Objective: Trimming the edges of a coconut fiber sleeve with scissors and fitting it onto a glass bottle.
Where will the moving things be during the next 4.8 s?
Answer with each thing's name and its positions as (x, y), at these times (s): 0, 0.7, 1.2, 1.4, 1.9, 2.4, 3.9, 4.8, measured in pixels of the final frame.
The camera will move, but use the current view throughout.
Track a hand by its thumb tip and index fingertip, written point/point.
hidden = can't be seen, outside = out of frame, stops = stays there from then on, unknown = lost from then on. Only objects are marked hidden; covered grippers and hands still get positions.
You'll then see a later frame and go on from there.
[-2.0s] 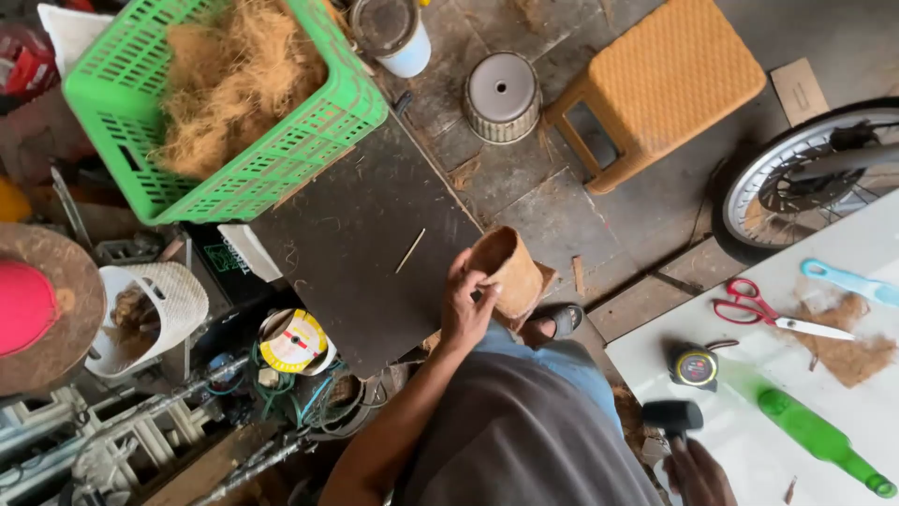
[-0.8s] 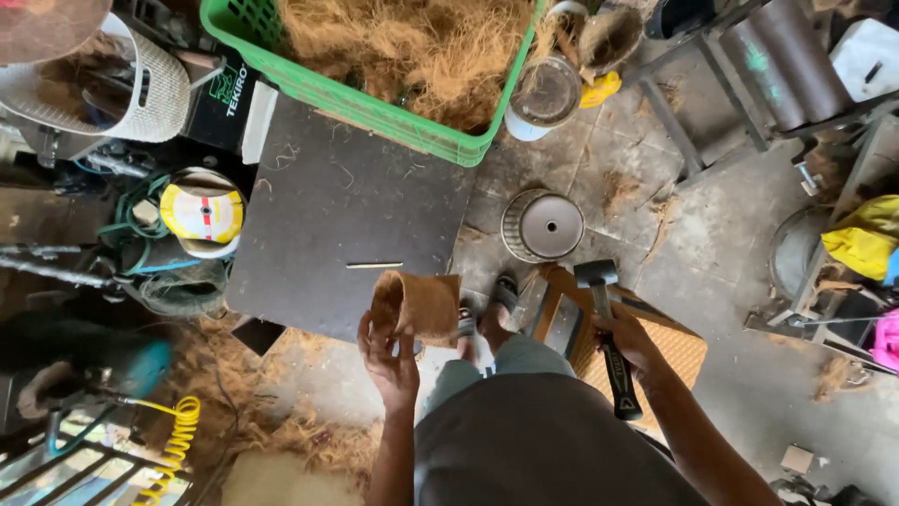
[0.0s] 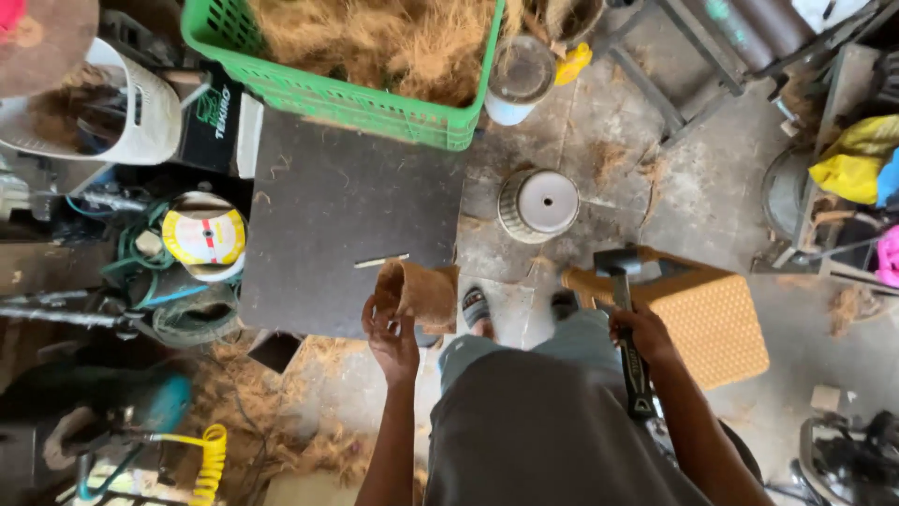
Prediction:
brown coconut fiber sleeve with square base: (416, 294) (407, 280) (319, 363) (305, 369) (260, 274) (266, 236) (280, 300) (278, 294)
black rubber mallet: (624, 301) (576, 252) (554, 259) (516, 252) (422, 152) (492, 133) (336, 171) (345, 241)
left hand: (410, 309)/(402, 315) (403, 301)/(393, 304) (319, 383)/(318, 393) (304, 384)/(300, 396) (274, 295)/(223, 302) (280, 254)/(273, 264) (310, 310)/(268, 329) (311, 298)/(270, 316)
right hand: (613, 308)/(613, 310) (572, 271)/(567, 262) (554, 282)/(547, 272) (511, 275)/(508, 260) (433, 173)/(424, 140) (500, 163)/(502, 131) (365, 183)/(328, 166) (367, 242)/(331, 238)

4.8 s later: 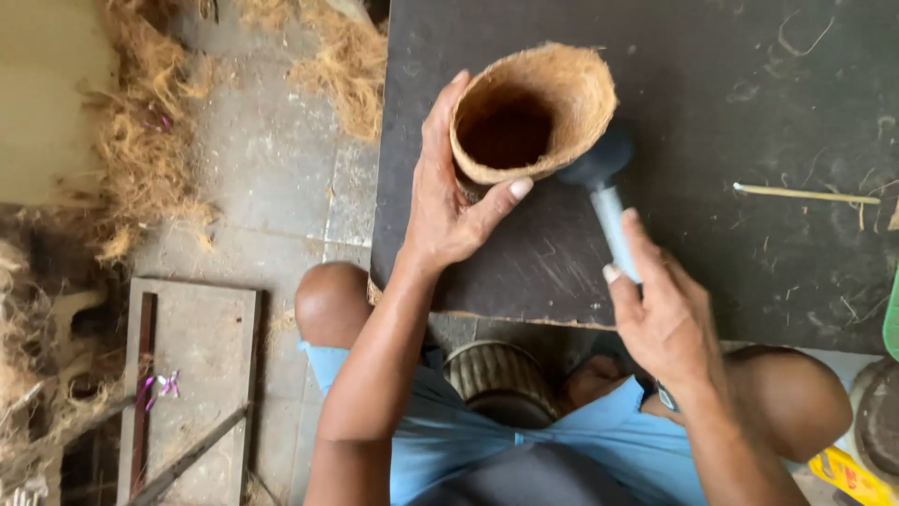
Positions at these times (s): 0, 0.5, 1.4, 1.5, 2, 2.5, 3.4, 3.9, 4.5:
brown coconut fiber sleeve with square base: (531, 117) (514, 154) (532, 171) (536, 169) (549, 168) (579, 149) (564, 119) (573, 116) (578, 120)
black rubber mallet: (618, 236) (653, 220) (653, 255) (661, 250) (623, 260) (649, 269) (628, 209) (631, 250) (607, 274)
left hand: (523, 185)/(466, 87) (502, 213)/(477, 104) (468, 135)/(513, 105) (476, 135)/(519, 107) (483, 137)/(528, 99) (558, 246)/(488, 82) (564, 188)/(512, 91) (575, 183)/(521, 87) (581, 188)/(517, 91)
right hand: (618, 273)/(631, 219) (639, 273)/(661, 209) (648, 309)/(676, 247) (653, 309)/(685, 248) (631, 312)/(638, 249) (644, 319)/(665, 259) (630, 260)/(642, 198) (637, 302)/(646, 238) (620, 325)/(621, 270)

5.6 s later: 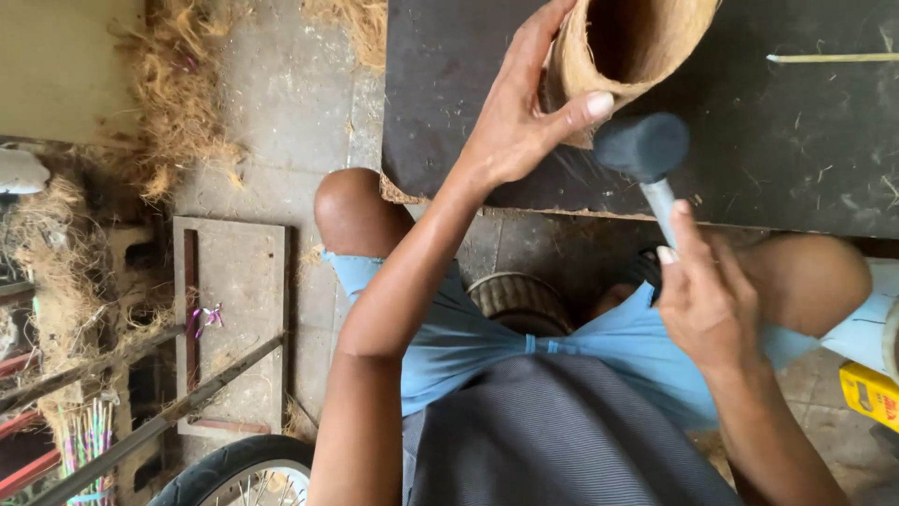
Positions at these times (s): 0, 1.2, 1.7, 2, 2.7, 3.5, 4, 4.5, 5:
brown coconut fiber sleeve with square base: (628, 49) (642, 60) (628, 71) (577, 41) (584, 41) (581, 56) (580, 49) (597, 66) (606, 80)
black rubber mallet: (666, 218) (660, 225) (635, 214) (715, 227) (657, 155) (649, 169) (645, 176) (882, 119) (762, 64)
left hand: (606, 106)/(573, 3) (609, 54)/outside (591, 58)/(596, 37) (561, 71)/outside (572, 103)/outside (578, 131)/(533, 21) (579, 113)/(526, 17) (578, 153)/(559, 33) (602, 160)/(557, 48)
right hand: (676, 254)/(684, 207) (675, 252)/(671, 213) (665, 245)/(640, 203) (712, 254)/(728, 209) (672, 214)/(673, 146) (669, 224)/(667, 156) (657, 229)/(664, 168) (740, 156)/(822, 115) (674, 74)/(802, 32)

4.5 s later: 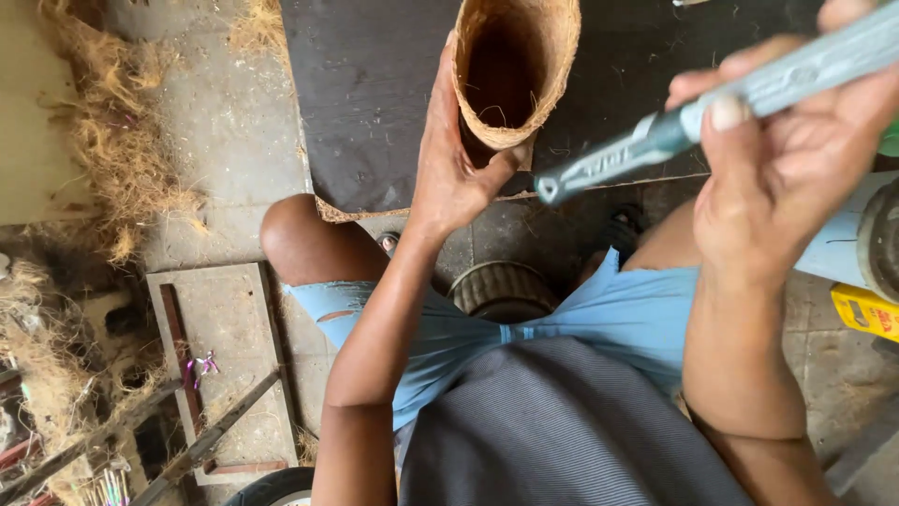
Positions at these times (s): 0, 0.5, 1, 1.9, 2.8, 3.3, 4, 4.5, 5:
brown coconut fiber sleeve with square base: (514, 67) (526, 80) (528, 78) (551, 95) (550, 71) (561, 68) (567, 58) (561, 85) (524, 128)
black rubber mallet: (794, 79) (665, 44) (684, 78) hidden (781, 134) (671, 154) (608, 164) (730, 170) (809, 97)
left hand: (519, 153)/(470, 41) (542, 157)/(471, 56) (541, 155)/(471, 58) (478, 132)/outside (516, 135)/(488, 27) (513, 139)/(497, 36) (499, 139)/(506, 32) (466, 153)/(495, 34) (700, 449)/(695, 270)
right hand: (668, 136)/(736, 84) (585, 66)/(694, 7) (587, 111)/(681, 61) unknown

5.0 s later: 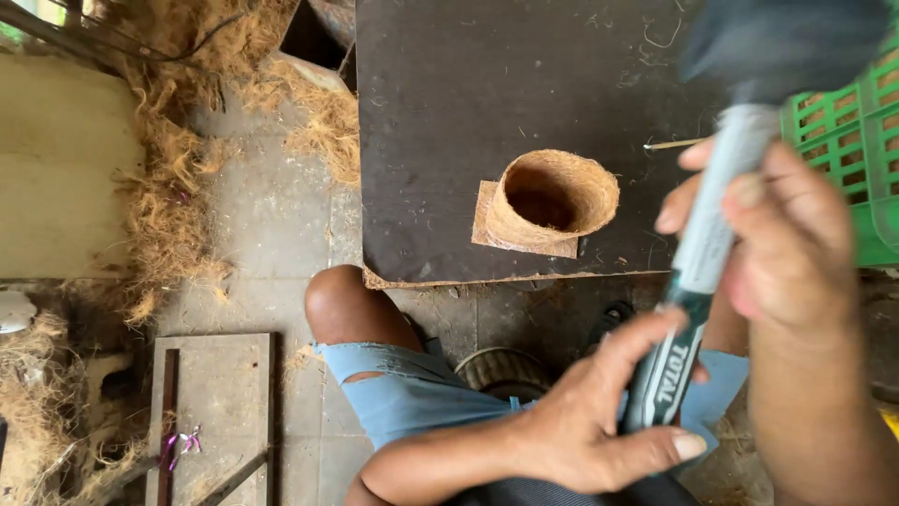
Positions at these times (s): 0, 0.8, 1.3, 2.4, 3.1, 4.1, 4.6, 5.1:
brown coconut fiber sleeve with square base: (548, 201) (548, 201) (547, 186) (548, 185) (559, 180) (545, 188) (545, 182) (493, 150)
black rubber mallet: (725, 197) (670, 172) (639, 135) (565, 151) (603, 142) (707, 121) (780, 143) (714, 178)
left hand: (678, 450)/(664, 303) (601, 346)/(545, 174) (576, 239)/(492, 154) (574, 235)/(499, 155) (561, 240)/(516, 155) (542, 241)/(516, 159) (545, 230)/(499, 165) (457, 185)/(489, 109)
right hand: (745, 192)/(703, 155) (672, 189)/(712, 105) (652, 123)/(677, 58) (564, 167)/(561, 146) (581, 168)/(578, 151) (823, 148)/(780, 93) (831, 100)/(846, 67) (704, 186)/(724, 195)

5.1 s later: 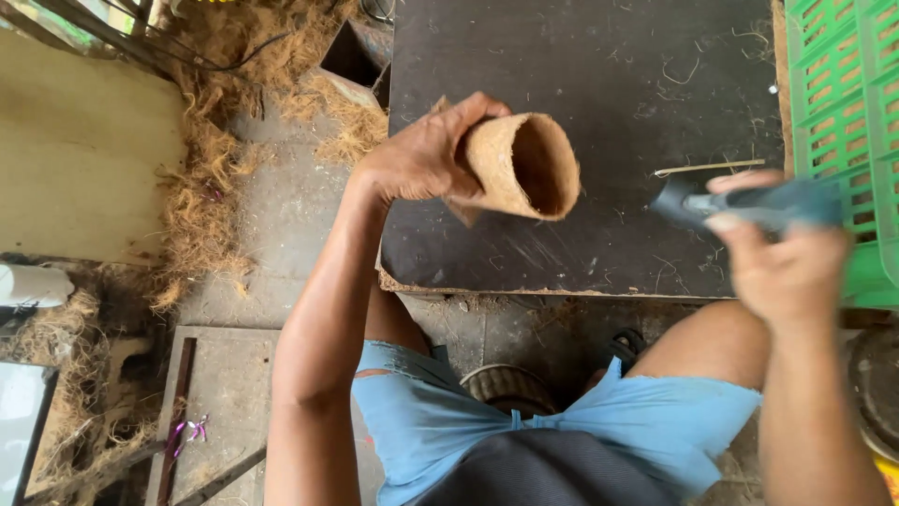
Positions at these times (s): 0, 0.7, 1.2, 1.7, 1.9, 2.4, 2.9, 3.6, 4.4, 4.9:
brown coconut fiber sleeve with square base: (511, 166) (516, 207) (525, 217) (499, 175) (481, 191) (481, 191) (481, 191) (481, 191) (497, 157) (511, 211)
black rubber mallet: (723, 207) (667, 222) stops
green glass bottle: hidden hidden hidden outside outside hidden hidden (524, 261) (624, 211) (640, 208)
left hand: (475, 197)/(510, 127) (514, 226)/(480, 181) (532, 264)/(493, 202) (486, 242)/(498, 203) (362, 293)/(342, 277) outside (126, 220)/(97, 174) (545, 290)/(572, 280) (503, 187)/(439, 172) (479, 237)/(465, 196)
right hand: (718, 214)/(737, 224) (604, 247)/(604, 190) (584, 227)/(579, 173) (602, 200)/(593, 164) (617, 169)/(606, 152) (570, 217)/(581, 178) (566, 240)/(575, 203) (594, 335)/(550, 306) (602, 270)/(656, 249) (620, 275)/(646, 249)

